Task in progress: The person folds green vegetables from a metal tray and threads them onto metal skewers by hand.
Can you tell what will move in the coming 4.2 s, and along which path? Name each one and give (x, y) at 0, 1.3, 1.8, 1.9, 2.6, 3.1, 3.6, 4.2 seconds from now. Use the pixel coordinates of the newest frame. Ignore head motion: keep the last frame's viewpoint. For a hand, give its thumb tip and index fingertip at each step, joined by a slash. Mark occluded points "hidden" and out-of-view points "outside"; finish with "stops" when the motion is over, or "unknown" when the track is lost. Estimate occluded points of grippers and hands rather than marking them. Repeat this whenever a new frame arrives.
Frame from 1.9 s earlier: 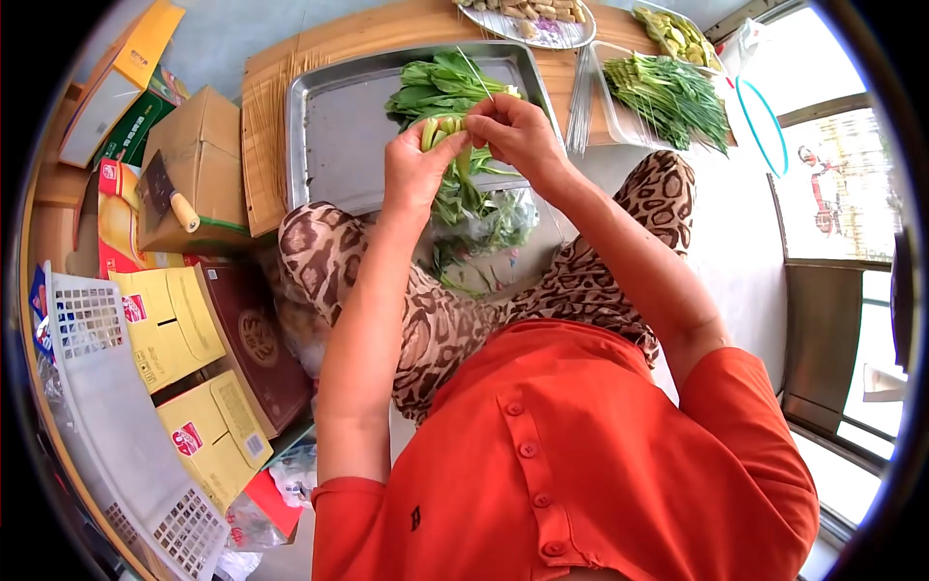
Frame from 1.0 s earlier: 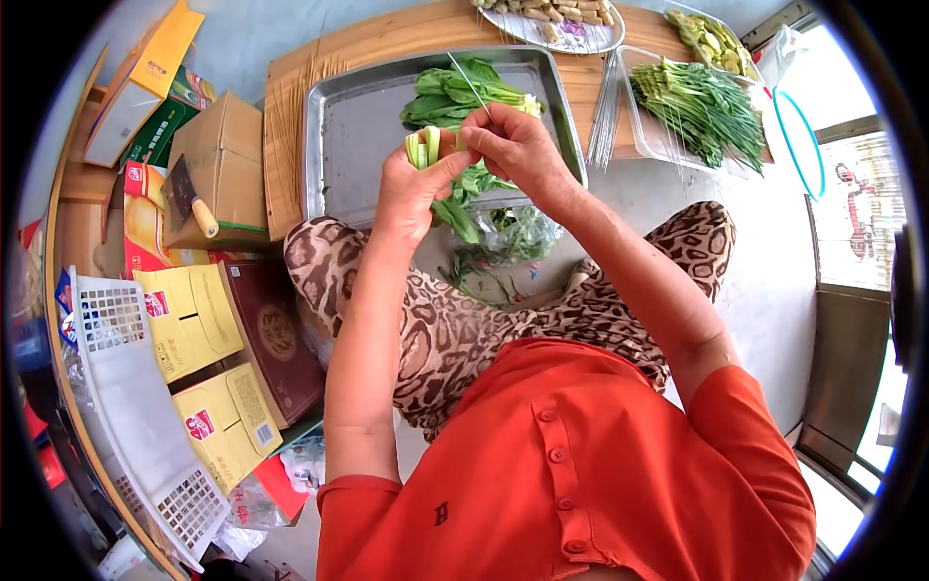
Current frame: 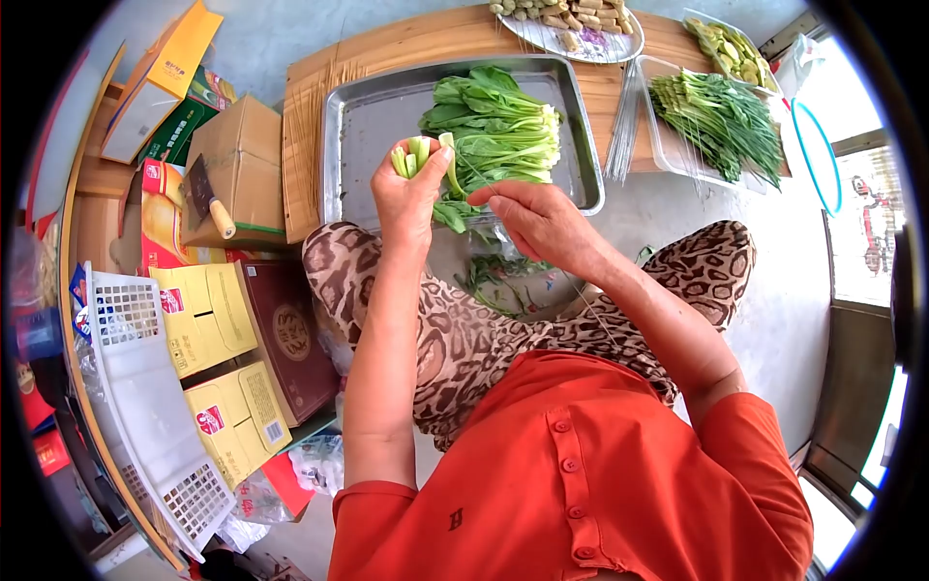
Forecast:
bunch of green bok choy leaves: (433, 177) (462, 184) (413, 184) (375, 174) (435, 184) (426, 187) (426, 187) (464, 189)
thin metal skewer: (543, 253) (527, 191) (533, 154) (545, 129) (545, 211) (537, 252) (534, 250) (537, 204)
left hand: (446, 151)/(435, 148) (494, 176)/(481, 176) (398, 142)/(411, 148) (381, 142)/(388, 145) (439, 145)/(443, 137) (422, 146)/(434, 143) (428, 149)/(437, 145) (492, 176)/(492, 176)
right hand: (497, 201)/(480, 206) (482, 162)/(486, 165) (500, 147)/(503, 152) (518, 135)/(522, 141) (519, 159)/(506, 174) (506, 206)/(492, 218) (500, 202)/(487, 216) (496, 160)/(501, 167)

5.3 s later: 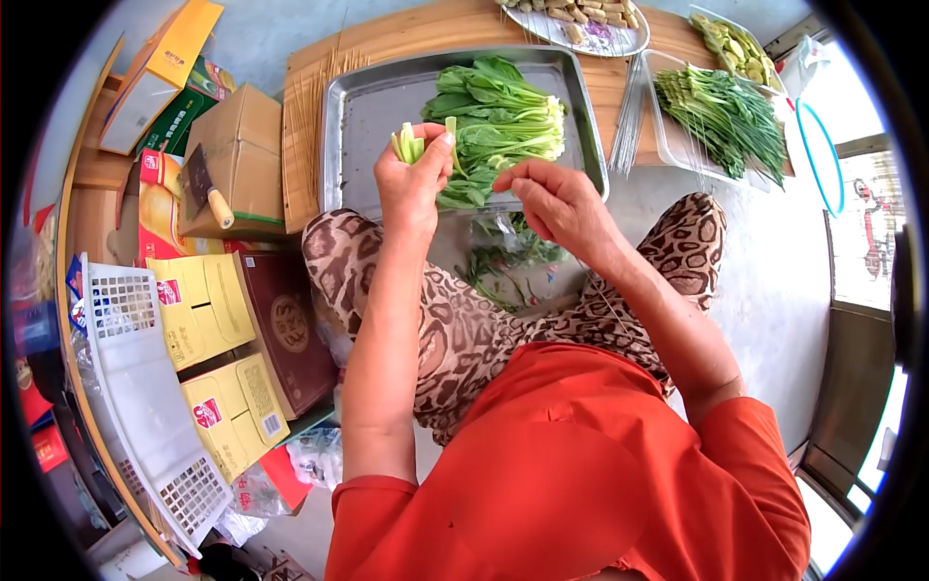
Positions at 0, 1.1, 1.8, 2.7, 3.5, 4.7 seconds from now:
bunch of green bok choy leaves: (430, 163) (462, 185) (431, 176) (434, 170) (457, 172) (461, 176)
thin metal skewer: (557, 235) (553, 195) (564, 173) (551, 245) (556, 229) (558, 181)
left hand: (449, 136)/(442, 131) (486, 166)/(488, 162) (461, 150)/(465, 142) (453, 143)/(445, 137) (486, 160)/(482, 151) (492, 158)/(487, 148)
right hand: (518, 184)/(504, 192) (516, 154)/(514, 157) (526, 138)/(527, 145) (514, 198)/(500, 206) (512, 167)/(501, 176) (523, 149)/(526, 152)

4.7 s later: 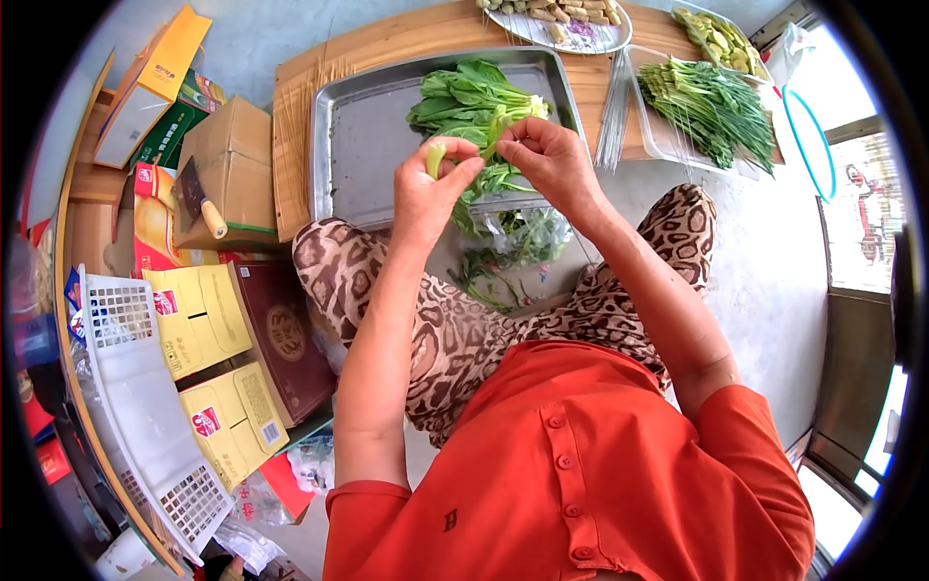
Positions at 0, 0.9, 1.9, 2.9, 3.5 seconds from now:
bunch of green bok choy leaves: (444, 177) (407, 164) (407, 166) (457, 177) (430, 166)
thin metal skewer: (540, 177) (530, 239) (523, 247) (541, 205) (545, 214)
left hand: (474, 158)/(469, 148) (433, 145)/(424, 139) (426, 141)/(421, 138) (469, 155)/(474, 153) (448, 146)/(445, 138)
right hand: (504, 147)/(507, 150) (499, 195)/(486, 203) (487, 191)/(473, 203) (492, 145)/(493, 154) (497, 148)/(485, 161)

